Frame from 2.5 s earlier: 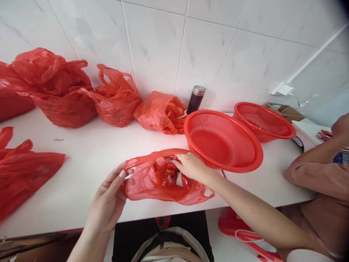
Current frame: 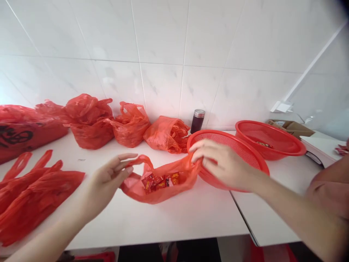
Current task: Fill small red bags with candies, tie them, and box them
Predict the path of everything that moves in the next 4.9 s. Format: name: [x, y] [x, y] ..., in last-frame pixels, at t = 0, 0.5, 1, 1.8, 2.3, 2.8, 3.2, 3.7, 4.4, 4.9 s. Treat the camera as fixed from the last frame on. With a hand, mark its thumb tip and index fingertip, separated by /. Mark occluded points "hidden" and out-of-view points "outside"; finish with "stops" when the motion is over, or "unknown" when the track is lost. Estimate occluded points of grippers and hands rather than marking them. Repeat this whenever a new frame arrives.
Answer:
small red plastic bag of candies: [161, 180] [164, 189] [160, 180] [141, 201] [144, 188] [146, 183] [143, 197] [147, 189] [154, 181] [156, 181]
left hand: [135, 167]/[135, 154] [135, 177]/[137, 183] [128, 168]/[128, 177] [146, 175]/[152, 149] [146, 144]/[142, 162] [134, 167]/[143, 167] [137, 169]/[153, 158] [120, 179]/[126, 179] [147, 171]/[144, 169] [148, 172]/[146, 169]
right hand: [203, 158]/[191, 163] [174, 189]/[169, 188] [188, 157]/[181, 158] [167, 148]/[162, 144] [158, 151]/[152, 146] [149, 145]/[141, 144] [147, 165]/[146, 169] [168, 162]/[169, 162] [170, 168]/[166, 167] [163, 165]/[168, 162]

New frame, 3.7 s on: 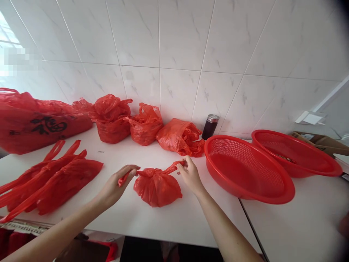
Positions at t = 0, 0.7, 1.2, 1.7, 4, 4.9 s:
small red plastic bag of candies: [158, 186] [163, 180] [165, 180] [163, 180] outside hidden
tied small red bag: [68, 182] [68, 182] [68, 182] [68, 182] [68, 182] [9, 187]
left hand: [135, 172]/[139, 174] [157, 170]/[155, 168] [158, 171]/[156, 167] [154, 163]/[151, 167] [24, 251]/[25, 247] [20, 171]/[29, 172]
right hand: [179, 164]/[180, 164] [180, 170]/[175, 168] [173, 166]/[177, 164] [177, 166]/[179, 168] [116, 209]/[117, 211] [118, 208]/[115, 211]

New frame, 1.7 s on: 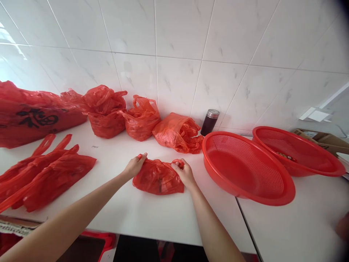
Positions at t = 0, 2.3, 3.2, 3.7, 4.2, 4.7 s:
small red plastic bag of candies: [159, 177] outside hidden hidden hidden hidden
tied small red bag: [60, 178] [60, 178] outside outside outside outside
left hand: [149, 159]/[147, 163] [16, 246]/[18, 241] outside/[12, 168] unknown
right hand: [173, 163]/[175, 166] [108, 207]/[109, 209] stops

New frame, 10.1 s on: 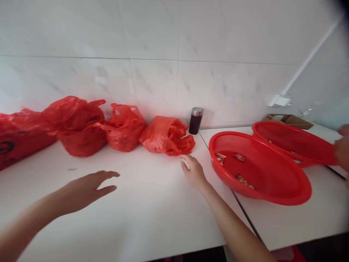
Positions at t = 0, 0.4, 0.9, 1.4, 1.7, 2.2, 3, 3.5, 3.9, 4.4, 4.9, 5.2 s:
crumpled small red plastic bag: [183, 146] [186, 149] [179, 188] [167, 185] [163, 197] [170, 196] [171, 211] [187, 203] [189, 202] [184, 195] stops
red and gold biscuit packet: [220, 158] [220, 158] [220, 158] [220, 158] [220, 158] [220, 158] [220, 158] [222, 151] [223, 146] [185, 191] stops
dark red candy packet with gold lettering: [245, 182] [245, 182] [245, 182] [245, 182] [245, 182] [245, 182] [245, 182] [245, 182] [245, 182] [245, 182] [242, 176] [218, 163]
left hand: [124, 178]/[127, 165] [167, 153]/[169, 143] [179, 180]/[179, 176] [142, 179]/[144, 186] [147, 178]/[149, 188] [146, 182]/[145, 191] [141, 189]/[135, 207] [153, 184]/[157, 180] [155, 183]/[158, 176] [154, 183]/[153, 174] [153, 185]/[152, 175] [150, 185]/[149, 175]
right hand: [182, 162]/[178, 156] [187, 162]/[186, 160] [193, 196]/[191, 197] [200, 180]/[203, 181] [192, 203]/[183, 202] [184, 196]/[175, 182] [197, 221]/[179, 207] unknown

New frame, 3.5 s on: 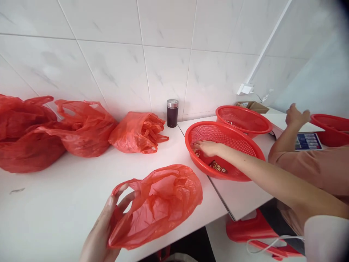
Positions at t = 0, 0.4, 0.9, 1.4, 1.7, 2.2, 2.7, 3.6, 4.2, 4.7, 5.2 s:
crumpled small red plastic bag: [158, 204] [159, 203] [157, 195] [157, 196] [157, 196] [152, 197] [154, 198] [159, 194] [157, 196] [156, 201] [156, 201]
red and gold biscuit packet: [197, 142] [198, 137] [159, 191] stops
dark red candy packet with gold lettering: [218, 167] [218, 167] [218, 167] [215, 164] [187, 157] [163, 190] stops
red candy packet with white lettering: [214, 144] [214, 144] [214, 144] [214, 144] [214, 144] [214, 144] [214, 144] [208, 149] [168, 173] [140, 211] [140, 211]
left hand: [117, 193]/[126, 186] [119, 192]/[127, 180] [121, 190]/[123, 179] [118, 194]/[121, 181] [115, 194]/[118, 182] [115, 197]/[118, 183] [118, 197]/[121, 183] [122, 195]/[121, 180] [118, 194]/[118, 179] [116, 198]/[116, 182] [116, 198]/[116, 182]

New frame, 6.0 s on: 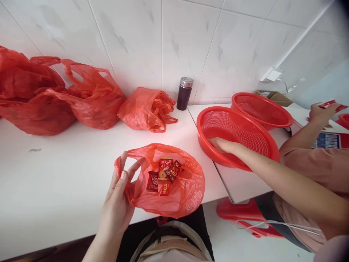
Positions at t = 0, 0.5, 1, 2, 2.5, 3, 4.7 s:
crumpled small red plastic bag: [163, 180] [163, 181] [163, 182] [159, 178] [154, 171] [146, 157] [144, 153]
small red and yellow candy: hidden hidden [216, 135] [172, 164] [172, 164] hidden hidden

